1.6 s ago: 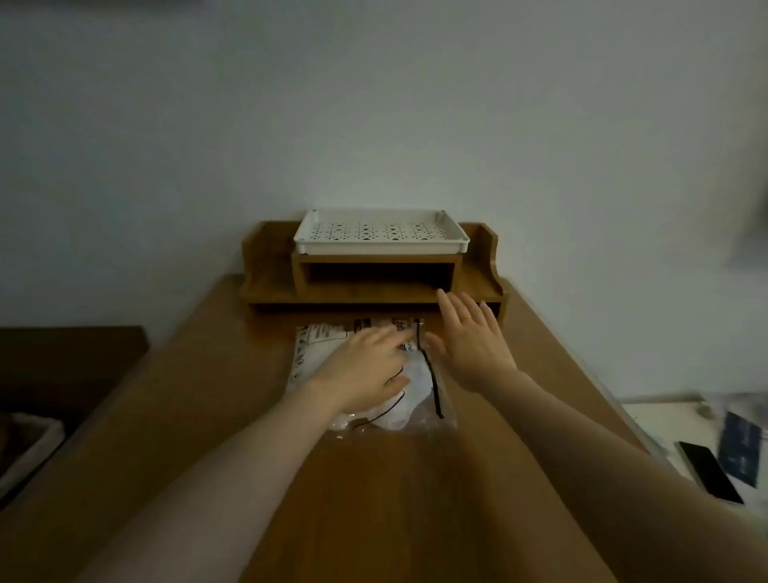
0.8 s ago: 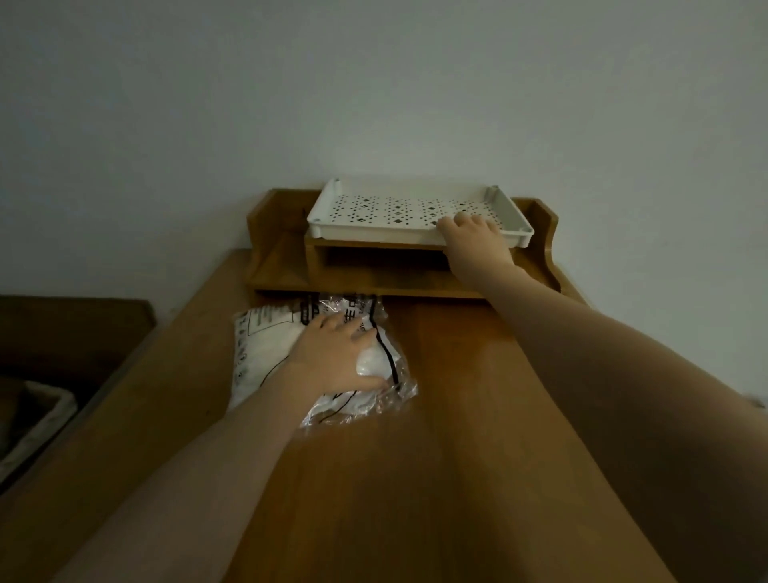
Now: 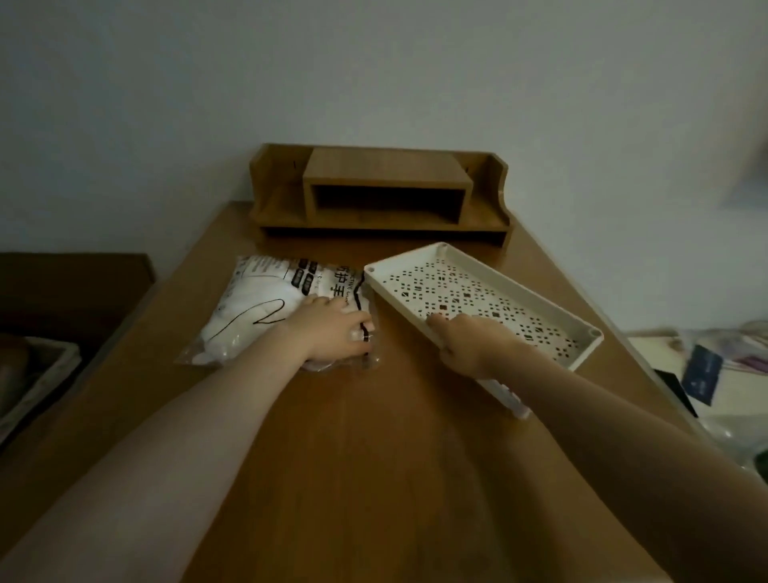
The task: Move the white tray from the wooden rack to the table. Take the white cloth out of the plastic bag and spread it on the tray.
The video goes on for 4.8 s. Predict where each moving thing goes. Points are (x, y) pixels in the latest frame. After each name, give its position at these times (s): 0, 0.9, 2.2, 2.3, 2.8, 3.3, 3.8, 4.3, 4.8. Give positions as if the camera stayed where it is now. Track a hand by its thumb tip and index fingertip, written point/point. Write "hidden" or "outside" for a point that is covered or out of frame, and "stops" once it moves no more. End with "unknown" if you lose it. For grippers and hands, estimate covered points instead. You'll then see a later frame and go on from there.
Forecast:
white perforated tray: (482, 315) (509, 313) stops
clear plastic bag of gloves: (282, 313) (326, 294) (347, 321) (346, 321) (300, 311) (286, 323) (276, 319) (277, 312) (280, 312)
left hand: (375, 345)/(371, 313) (348, 238)/(365, 248) (424, 333)/(402, 282) (421, 358)/(400, 290) (363, 334)/(357, 281) (380, 369)/(348, 282) (373, 352)/(347, 281) (376, 325)/(348, 291) (374, 330)/(350, 296)
right hand: (436, 342)/(425, 319) (350, 293)/(349, 243) (414, 322)/(405, 281) (416, 314)/(403, 275) (397, 321)/(377, 284) (381, 317)/(374, 323) (368, 298)/(376, 314) (364, 315)/(358, 315) (356, 292)/(357, 299)

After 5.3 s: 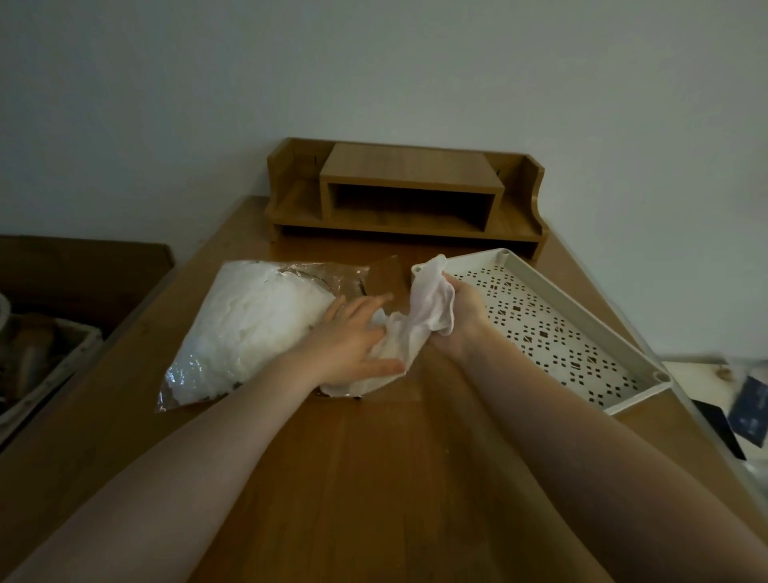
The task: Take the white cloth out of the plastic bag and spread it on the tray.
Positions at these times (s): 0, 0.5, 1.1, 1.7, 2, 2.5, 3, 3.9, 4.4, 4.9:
white perforated tray: (538, 338) (538, 338) (530, 345) (494, 360) (472, 332) stops
clear plastic bag of gloves: (264, 333) (258, 333) (249, 337) (249, 337) (249, 337) (249, 337) (249, 337) (249, 337) (249, 337) (228, 340)
white translucent glove: (420, 313) (478, 272) (521, 284) (497, 303) (503, 318) (478, 341) (509, 356) (464, 329) (461, 330) (482, 337)
left hand: (404, 358)/(384, 342) (323, 327)/(318, 299) (447, 314)/(468, 298) (469, 396)/(437, 387) (436, 253)/(430, 233) (494, 257)/(470, 272) (438, 287)/(435, 300) (420, 306)/(412, 282) (427, 343)/(432, 311) (331, 307)/(352, 312)
right hand: (444, 267)/(407, 280) (484, 242)/(474, 231) (546, 221)/(548, 224) (509, 228)/(496, 213) (509, 237)/(478, 228) (487, 282)/(482, 255) (529, 354)/(531, 365) (513, 314)/(512, 292) (479, 333)/(489, 312) (304, 419)/(305, 366)

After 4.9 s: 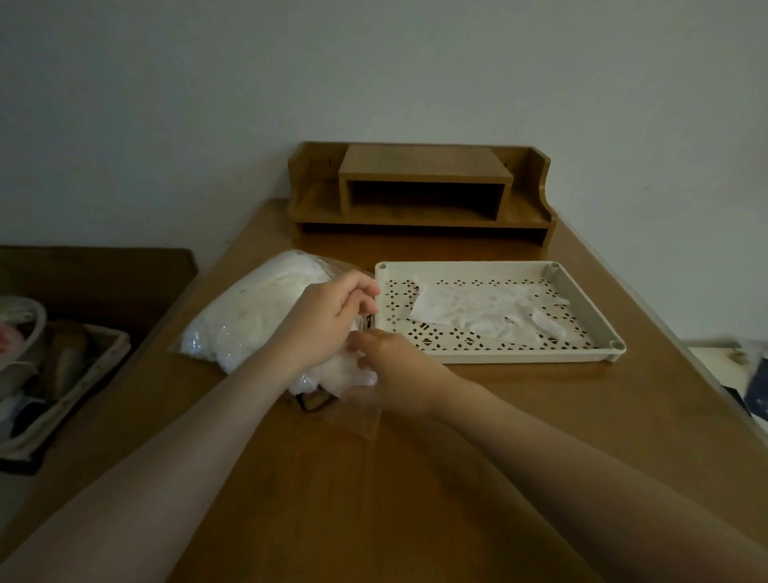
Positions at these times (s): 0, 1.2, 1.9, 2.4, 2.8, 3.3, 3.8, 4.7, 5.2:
white translucent glove: (344, 370) (368, 333) (476, 281) (517, 276) (489, 274) (507, 269) (492, 293) (478, 303) (476, 305)
left hand: (363, 287)/(382, 291) (373, 283)/(351, 299) (403, 324)/(375, 284) (474, 288)/(478, 294) (496, 247)/(499, 251) (470, 222)/(478, 227) (448, 290)/(453, 285) (426, 317)/(416, 314) (471, 322)/(443, 280)
right hand: (342, 390)/(338, 344) (397, 297)/(387, 308) (501, 256)/(488, 253) (556, 266)/(530, 253) (523, 231)/(501, 205) (531, 250)/(528, 259) (532, 292)/(518, 283) (521, 282)/(543, 295) (482, 326)/(496, 282)

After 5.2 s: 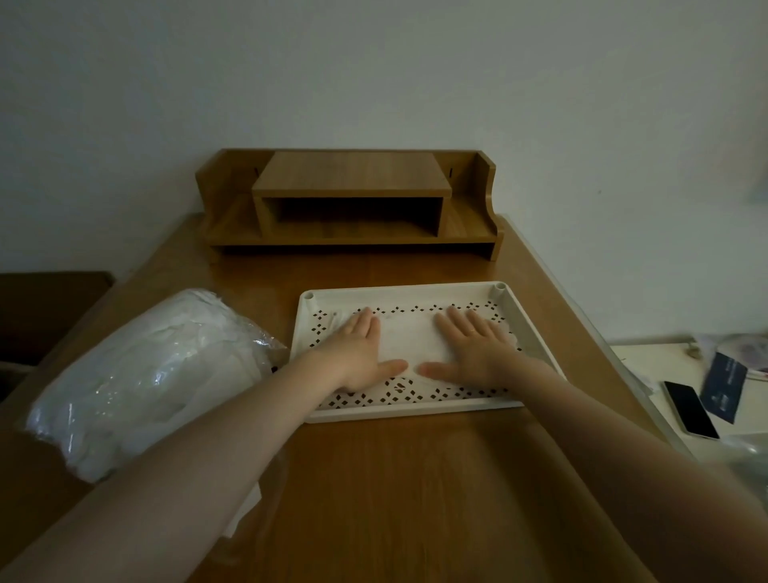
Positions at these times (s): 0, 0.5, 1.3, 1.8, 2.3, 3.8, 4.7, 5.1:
clear plastic bag of gloves: (150, 385) (150, 385) (148, 387) (99, 414) (140, 389) (148, 388) stops
white translucent glove: (410, 340) (431, 345) (431, 345) (431, 345) (431, 345) (431, 345) hidden hidden
white translucent glove: (244, 507) (244, 507) (244, 442) (257, 422) (242, 402) (390, 304) (453, 342) (424, 337)
left hand: (404, 362)/(376, 311) (292, 333)/(309, 335) (258, 480)/(261, 405) (227, 404)/(240, 349) (239, 349)/(231, 338) (449, 214)/(425, 253) (387, 317)/(395, 319) (353, 303)/(349, 308)
right hand: (416, 366)/(436, 310) (319, 346)/(311, 346) (277, 410)/(272, 429) (314, 336)/(288, 358) (242, 455)/(225, 377) (426, 269)/(425, 311) (472, 314)/(468, 324) (444, 303)/(454, 304)

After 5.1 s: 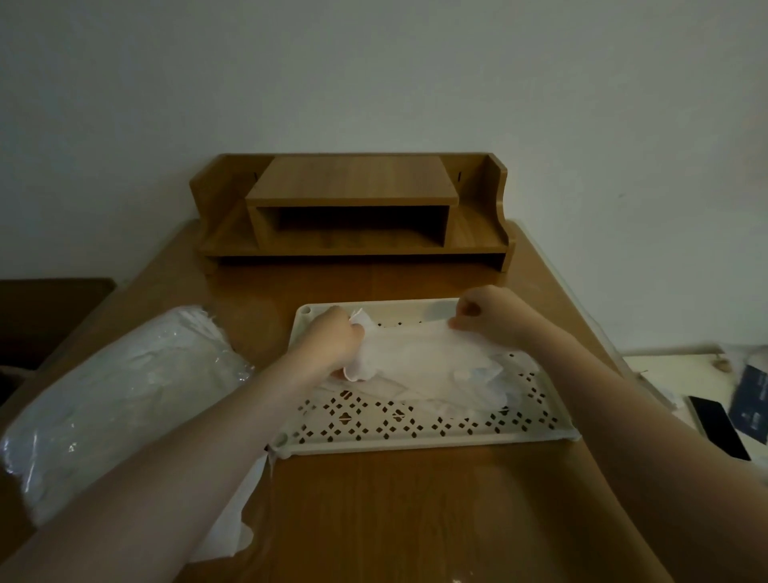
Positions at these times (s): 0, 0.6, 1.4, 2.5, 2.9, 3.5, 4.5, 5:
white translucent glove: (426, 358) (422, 370) (448, 379) (421, 366) (435, 379) (432, 369) (398, 405) (398, 405)
white translucent glove: (230, 524) (230, 524) (230, 524) (230, 524) (230, 524) (230, 524) (193, 521) (214, 497)
left hand: (351, 321)/(347, 325) (423, 387)/(423, 360) (419, 396)/(413, 391) (408, 337)/(411, 360) (404, 364)/(428, 374) (395, 369)/(370, 365) (236, 427)/(261, 434) (232, 447)/(256, 407)
right hand: (449, 321)/(459, 323) (424, 394)/(426, 357) (443, 348)/(426, 375) (434, 402)/(435, 396) (435, 409)/(423, 349) (489, 344)/(481, 356) (230, 495)/(220, 472) (253, 446)/(259, 451)

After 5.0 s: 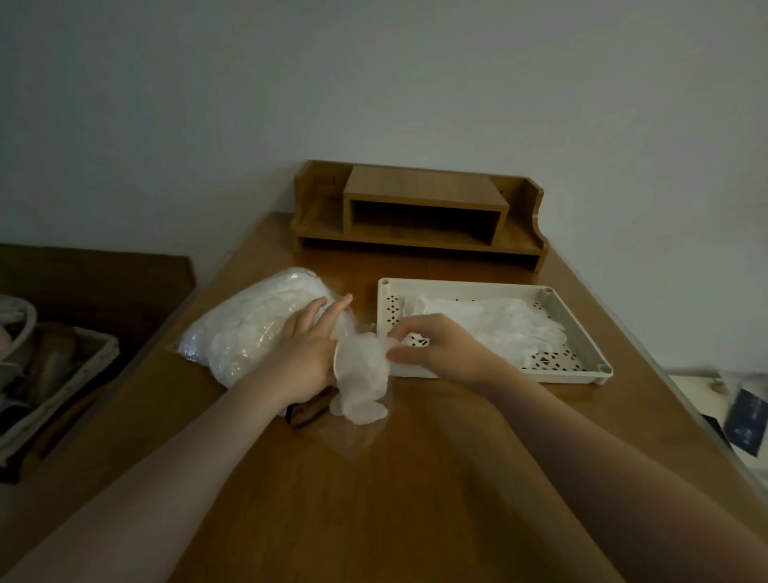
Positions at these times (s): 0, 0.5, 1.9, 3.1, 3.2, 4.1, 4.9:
white translucent glove: (361, 375) (468, 329) (490, 318) (504, 308) stops
white translucent glove: hidden hidden hidden hidden hidden (343, 324) (394, 311)
left hand: (349, 362)/(363, 338) (417, 248)/(415, 249) (433, 283)/(419, 266) (355, 339)/(351, 335) (345, 348)/(344, 348) (321, 326)/(336, 336) (347, 325)/(337, 333)
right hand: (384, 348)/(385, 354) (442, 277)/(442, 286) (510, 301)/(520, 312) (407, 312)/(395, 308) (372, 341)/(358, 343) (348, 326)/(351, 330) (428, 257)/(416, 259)

